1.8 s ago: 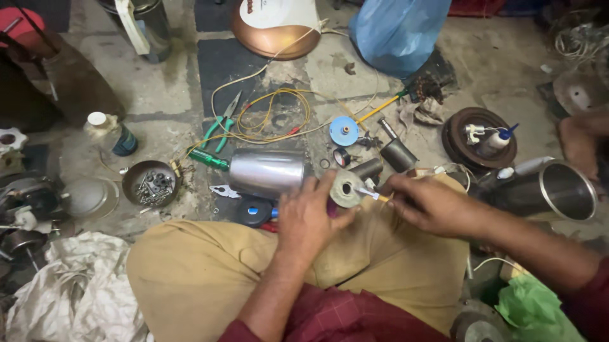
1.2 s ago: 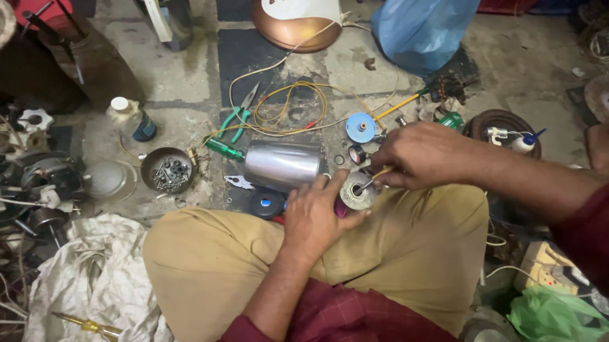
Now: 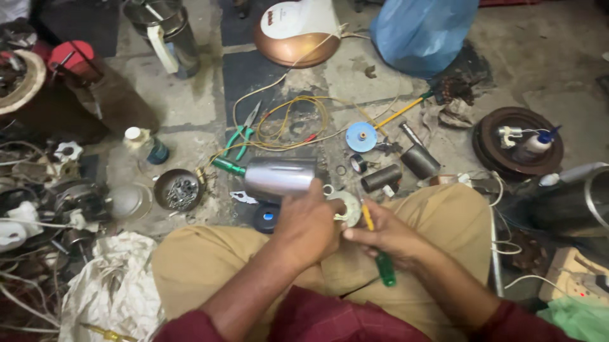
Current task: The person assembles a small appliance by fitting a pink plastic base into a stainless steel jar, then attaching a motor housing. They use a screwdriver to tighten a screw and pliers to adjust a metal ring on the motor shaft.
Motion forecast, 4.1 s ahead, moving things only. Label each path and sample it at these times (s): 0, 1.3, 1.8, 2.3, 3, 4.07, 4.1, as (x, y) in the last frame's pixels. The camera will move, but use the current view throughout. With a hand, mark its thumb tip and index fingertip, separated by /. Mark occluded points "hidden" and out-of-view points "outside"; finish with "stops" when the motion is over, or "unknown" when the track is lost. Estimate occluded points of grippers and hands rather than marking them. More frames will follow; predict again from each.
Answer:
green-handled needle-nose pliers: (245, 132) (215, 140) (208, 121) (235, 80) (399, 179) (385, 211) (386, 213)
screwdriver with green handle and yellow shaft: (377, 243) (326, 198) stops
left hand: (343, 229)/(344, 212) (199, 177)/(192, 170) (186, 169)/(185, 165) (177, 103)/(107, 65) (318, 251)/(302, 190) (339, 236)/(312, 195) (339, 236)/(312, 195)
right hand: (348, 236)/(344, 207) (195, 124)/(178, 123) (175, 104)/(175, 97) (187, 57)/(195, 52) (433, 182)/(430, 125) (384, 210)/(379, 206) (381, 215)/(377, 210)

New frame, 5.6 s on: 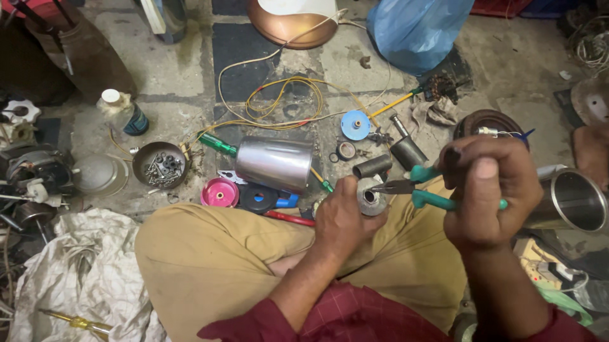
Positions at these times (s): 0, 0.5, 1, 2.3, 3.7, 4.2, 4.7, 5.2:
round grey metal housing: (370, 197) (374, 196) (371, 195) (365, 182) (366, 188) (368, 185) (366, 189) (367, 190)
green-handled needle-nose pliers: (423, 186) (441, 157) (445, 168) (414, 143) (417, 149) (418, 158) (455, 124) (435, 157)
small metal ring bushing: (369, 196) (374, 195) (370, 195) (364, 182) (364, 186) (367, 182) (366, 189) (366, 190)
left hand: (387, 211)/(357, 182) (388, 203)/(360, 175) (388, 203)/(358, 172) (380, 182)/(350, 161) (378, 192)/(357, 155) (379, 187)/(362, 154) (382, 196)/(363, 159) (387, 201)/(366, 163)
right hand: (487, 169)/(469, 166) (520, 110)/(502, 121) (527, 138)/(508, 128) (474, 112)/(458, 100) (457, 116)/(446, 120) (454, 146)/(450, 144) (508, 101)/(543, 34) (479, 138)/(492, 81)

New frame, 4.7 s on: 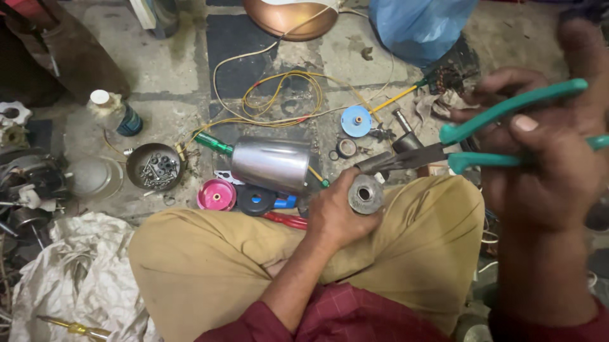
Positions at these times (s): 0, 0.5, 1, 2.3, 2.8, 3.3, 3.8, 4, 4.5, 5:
round grey metal housing: (364, 194) (368, 201) (368, 209) (366, 206) (369, 211) (359, 195) (359, 198) (360, 201) (359, 201) (361, 219)
green-handled needle-nose pliers: (457, 148) (434, 182) (420, 209) (436, 200) (427, 193) (409, 174) (414, 183) (437, 170) (415, 187) (441, 208)
small metal ring bushing: (364, 194) (367, 201) (367, 212) (364, 204) (370, 213) (359, 195) (358, 198) (360, 200) (357, 202) (361, 216)
left hand: (379, 210)/(358, 169) (384, 217)/(361, 175) (382, 229)/(365, 183) (384, 221)/(360, 179) (382, 227)/(365, 185) (374, 212)/(355, 171) (376, 214)/(356, 172) (377, 217)/(357, 176) (374, 217)/(357, 175) (380, 236)/(356, 190)
right hand: (520, 127)/(565, 47) (484, 165)/(501, 99) (455, 190)/(475, 174) (483, 183)/(486, 143) (469, 157)/(468, 147) (452, 149)/(445, 128) (463, 153)/(464, 131) (493, 153)/(505, 105) (465, 158)/(468, 154) (496, 197)/(508, 144)

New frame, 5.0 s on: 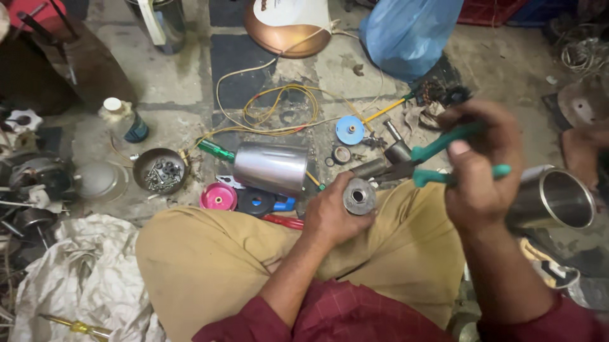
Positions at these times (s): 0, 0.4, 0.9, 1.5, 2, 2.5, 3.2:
round grey metal housing: (358, 197) (357, 194) (363, 200) (367, 190) (363, 193) (363, 200) (366, 178)
green-handled needle-nose pliers: (422, 165) (402, 174) (405, 173) (422, 167) (413, 176) (422, 149) (430, 125)
small metal ring bushing: (358, 197) (357, 195) (362, 198) (366, 191) (361, 191) (357, 174) (350, 145)
left hand: (374, 213)/(352, 174) (372, 211)/(353, 173) (375, 217)/(360, 175) (383, 205)/(360, 171) (381, 207)/(359, 172) (379, 218)/(357, 179) (366, 152)/(351, 129)
right hand: (464, 151)/(470, 109) (435, 162)/(433, 130) (439, 151)/(435, 140) (463, 150)/(467, 117) (451, 158)/(454, 136) outside (490, 94)/(485, 78)

